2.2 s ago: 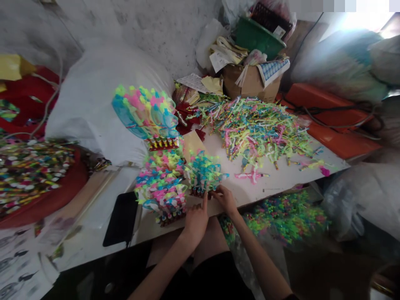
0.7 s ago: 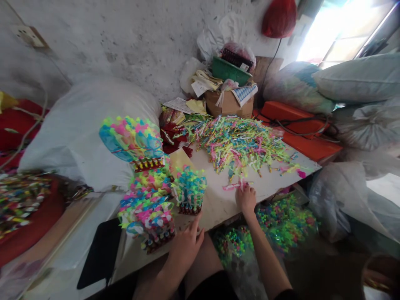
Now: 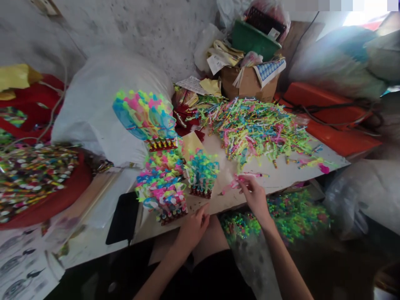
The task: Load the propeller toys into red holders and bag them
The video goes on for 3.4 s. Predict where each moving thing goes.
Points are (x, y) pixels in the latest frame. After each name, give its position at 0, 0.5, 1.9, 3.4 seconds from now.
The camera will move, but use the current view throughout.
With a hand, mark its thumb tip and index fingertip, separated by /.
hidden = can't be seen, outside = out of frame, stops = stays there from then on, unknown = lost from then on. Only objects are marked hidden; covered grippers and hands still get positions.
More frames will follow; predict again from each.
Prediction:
pink propeller toy: (230, 186) (224, 185) (216, 204) (210, 194)
left hand: (206, 215)/(208, 204) (206, 210)/(206, 199) (207, 209)/(210, 204) (205, 207)/(206, 190)
right hand: (240, 182)/(239, 178) (233, 183)/(231, 180) (211, 207)/(209, 205) (208, 197)/(208, 199)

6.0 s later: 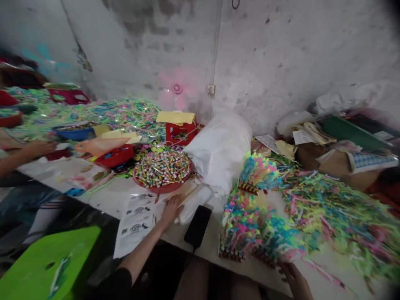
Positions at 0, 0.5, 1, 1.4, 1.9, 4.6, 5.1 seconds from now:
red holder filled with propeller toys: (277, 242) (280, 252) (284, 251) stops
clear plastic bag: (189, 198) (187, 197) (190, 190) (200, 242) (194, 259) outside outside
left hand: (181, 204)/(182, 197) (184, 203)/(186, 198) (174, 195)/(178, 198) (179, 241)/(185, 240) (162, 260)/(163, 262) outside (207, 287)/(212, 283)
right hand: (280, 263)/(278, 264) (289, 276)/(288, 279) (279, 283)/(273, 271) (224, 259)/(212, 239) (223, 268)/(224, 274) outside outside

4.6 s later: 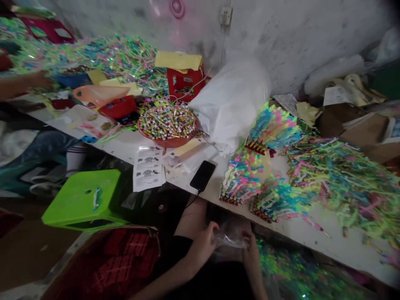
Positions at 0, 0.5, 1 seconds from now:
clear plastic bag: (230, 238) (219, 236) (238, 245)
left hand: (213, 244)/(219, 233) (207, 217)/(211, 215) (245, 274)/(242, 273)
right hand: (240, 239)/(239, 232) (218, 251)/(217, 246) (245, 228)/(244, 222)

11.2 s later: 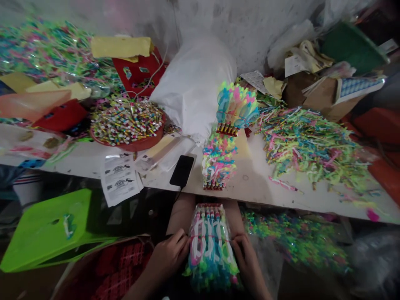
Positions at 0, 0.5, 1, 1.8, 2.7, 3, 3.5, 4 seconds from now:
red holder filled with propeller toys: (211, 247) (216, 238) (218, 234) (206, 267) (216, 279) (221, 279) (228, 261) (255, 247)
clear plastic bag: (211, 236) (216, 238) (219, 239) (208, 265) (218, 279) (224, 280) (234, 262) (266, 247)
left hand: (188, 241)/(188, 244) (197, 220)/(200, 221) (203, 229)/(206, 230) unknown
right hand: (233, 242)/(232, 247) (236, 229)/(234, 234) (240, 242)/(238, 238) (233, 282)/(233, 289) (252, 292)/outside (261, 280)/outside (279, 287)/outside (310, 264)/(309, 283)

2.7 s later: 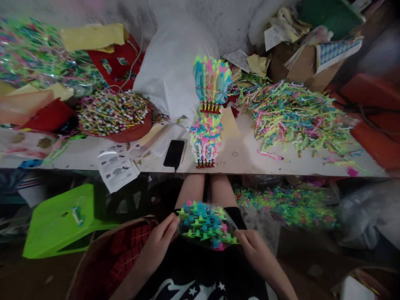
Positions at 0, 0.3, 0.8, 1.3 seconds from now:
red holder filled with propeller toys: (205, 225) (207, 223) (210, 206) (230, 190)
clear plastic bag: (206, 225) (210, 223) (215, 205) (239, 189)
left hand: (180, 220)/(180, 227) (183, 212)/(176, 225) (182, 205)/(172, 221) (207, 177)/(198, 195)
right hand: (235, 230)/(244, 246) (240, 218)/(249, 238) (251, 216)/(256, 236) (277, 198)/(276, 212)

